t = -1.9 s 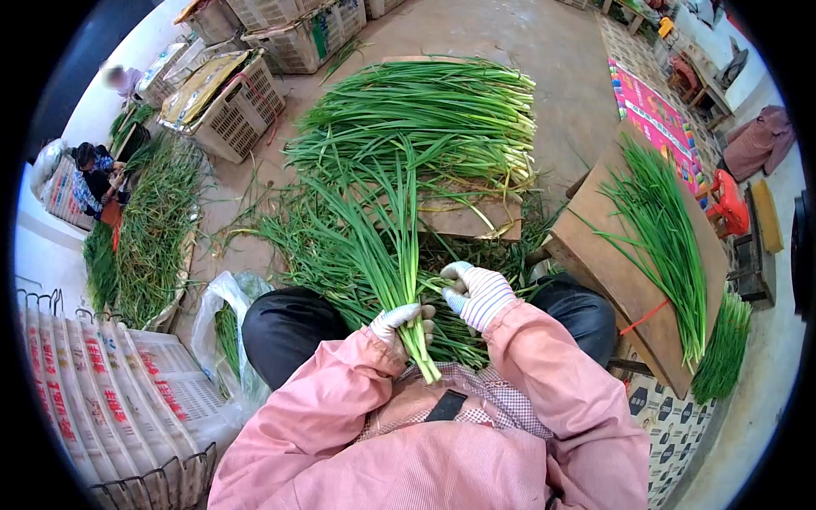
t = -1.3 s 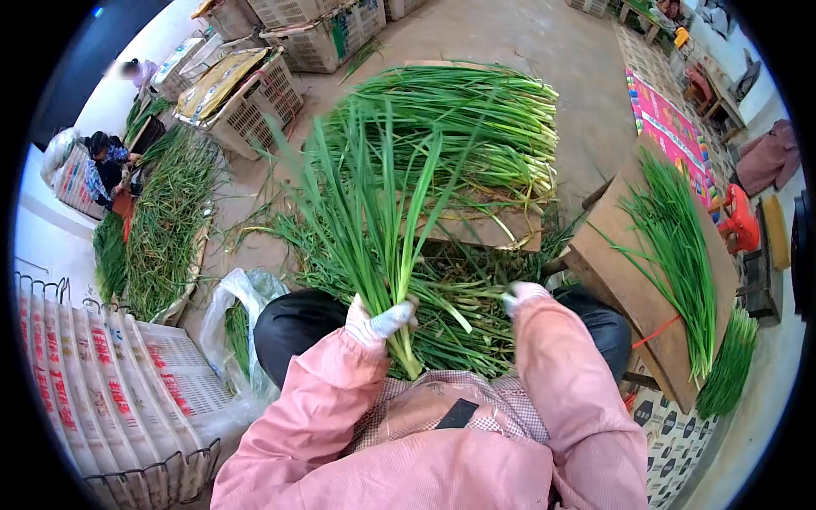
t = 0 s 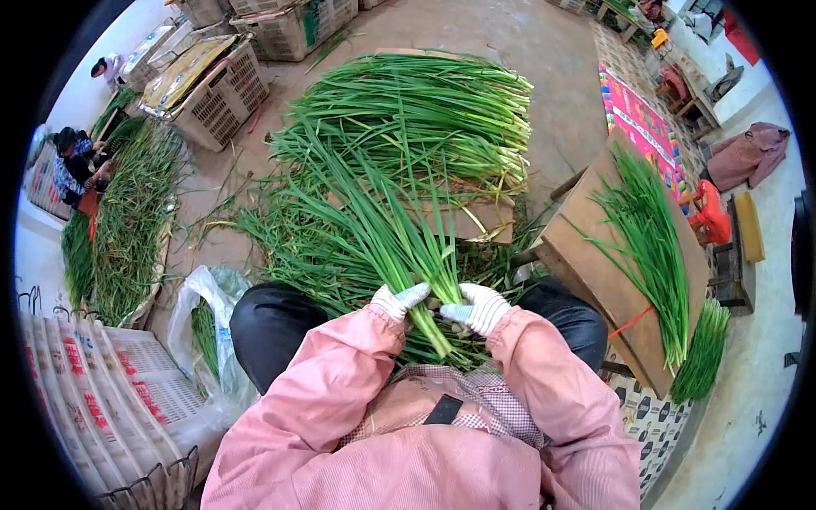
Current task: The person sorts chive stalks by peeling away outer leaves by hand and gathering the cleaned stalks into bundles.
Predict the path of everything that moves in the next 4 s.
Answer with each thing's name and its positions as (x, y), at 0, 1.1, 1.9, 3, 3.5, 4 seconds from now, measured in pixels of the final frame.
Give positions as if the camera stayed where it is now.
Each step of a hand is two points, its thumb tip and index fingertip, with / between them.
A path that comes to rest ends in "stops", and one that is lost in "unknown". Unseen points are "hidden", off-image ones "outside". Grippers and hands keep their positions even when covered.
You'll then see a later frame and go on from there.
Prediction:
bundle of green chive stalks: (389, 249) (398, 247) (324, 288) (363, 306) (315, 207) (382, 127)
left hand: (427, 286)/(429, 276) (426, 288)/(434, 273) (355, 287)/(357, 296) (393, 334)/(401, 299) (374, 229)/(368, 217) (432, 146)/(428, 143)
right hand: (441, 311)/(438, 302) (430, 327)/(422, 335) (459, 268)/(470, 265) (432, 362)/(424, 365) (453, 255)/(470, 223) (462, 204)/(466, 198)

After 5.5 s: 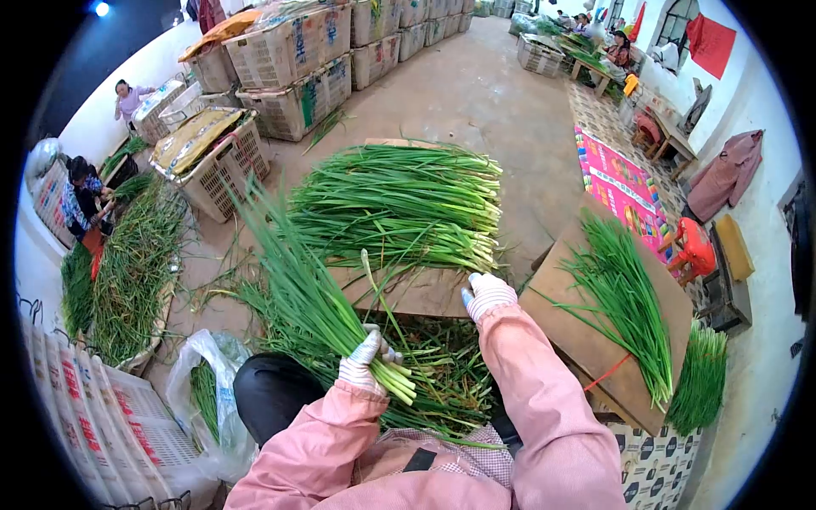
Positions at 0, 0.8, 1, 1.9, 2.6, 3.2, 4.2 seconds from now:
bundle of green chive stalks: (319, 306) (276, 296) (306, 331) (342, 317) (367, 325) (331, 332) (346, 260)
few loose chive stalks: hidden (428, 308) (416, 324) hidden hidden hidden hidden
left hand: (373, 335)/(372, 330) (327, 307)/(321, 301) (362, 359)/(358, 354) (395, 352)/(382, 346) (411, 373)/(409, 371) (382, 359)/(374, 354) (389, 274)/(389, 276)
right hand: (466, 294)/(476, 285) (460, 358)/(465, 352) (438, 376)/(436, 374) (424, 391)/(434, 383) (423, 386)/(420, 384) (420, 388)/(426, 381) (449, 303)/(456, 293)

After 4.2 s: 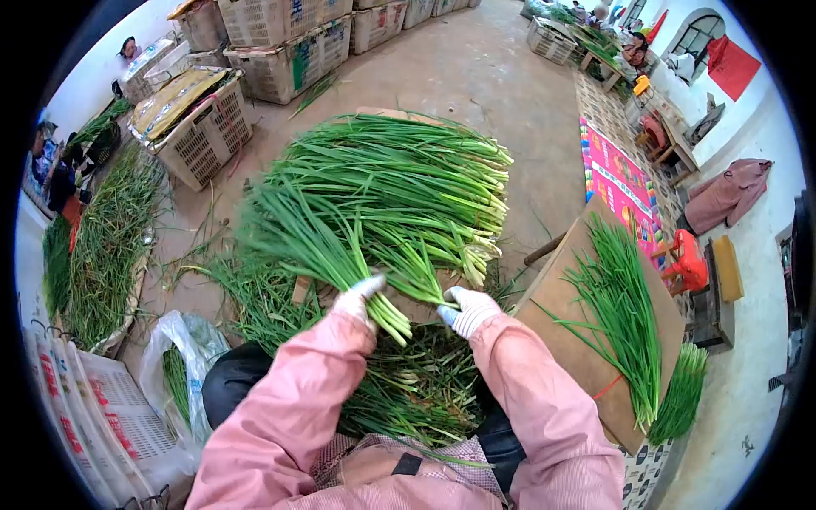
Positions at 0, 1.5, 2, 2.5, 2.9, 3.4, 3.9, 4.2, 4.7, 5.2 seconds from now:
bundle of green chive stalks: (325, 255) (323, 342) (262, 318) (249, 329) (240, 315) (270, 342) (264, 335) (263, 331) (316, 351) (341, 348)
small bunch of chive stalks: hidden (398, 276) (407, 257) (457, 284) outside (399, 221) (490, 56) outside (355, 354) hidden
left hand: (375, 275)/(375, 275) (377, 383)/(382, 369) (323, 347)/(315, 330) (303, 341)/(299, 331) (300, 349)/(296, 328) (329, 370)/(325, 358) (320, 353)/(314, 339) (330, 362)/(324, 343) (366, 381)/(379, 376) (373, 380)/(376, 363)
right hand: (441, 311)/(450, 298) (388, 417)/(386, 416) (458, 298)/(470, 288) (574, 284)/(582, 276) (715, 29)/(702, 17) (527, 249)/(527, 228) (599, 37)/(595, 19) (607, 26)/outside (424, 422)/(419, 411) (436, 408)/(435, 387)

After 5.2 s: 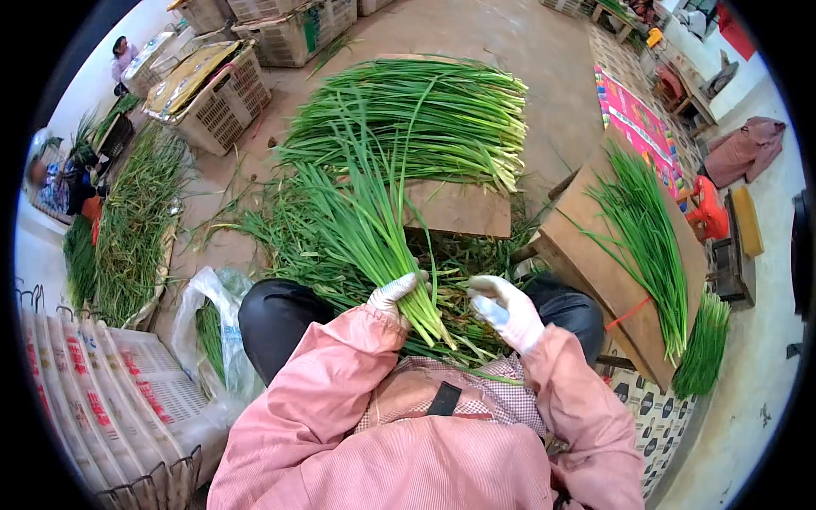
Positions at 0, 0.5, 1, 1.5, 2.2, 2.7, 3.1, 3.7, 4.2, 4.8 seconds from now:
bundle of green chive stalks: (379, 249) (364, 249) (356, 239) (326, 225) (371, 225) (374, 226) (366, 228) (337, 227) (382, 222) (373, 230)
outer chive leaf: hidden (430, 243) (453, 246) (468, 250) hidden hidden hidden hidden hidden hidden
left hand: (411, 278)/(413, 265) (407, 273)/(408, 264) (399, 266)/(397, 259) (370, 240)/(365, 240) (405, 257)/(416, 254) (414, 261)/(420, 259) (412, 263)/(420, 259) (388, 249)/(395, 242) (432, 246)/(443, 244) (426, 256)/(440, 233)
right hand: (474, 299)/(472, 284) (427, 285)/(427, 280) (441, 278)/(433, 277) (482, 311)/(484, 307) (440, 285)/(434, 300) (437, 272)/(442, 270) (432, 285)/(434, 289) (494, 277)/(473, 283) (461, 255)/(478, 228) (444, 290)/(455, 254)

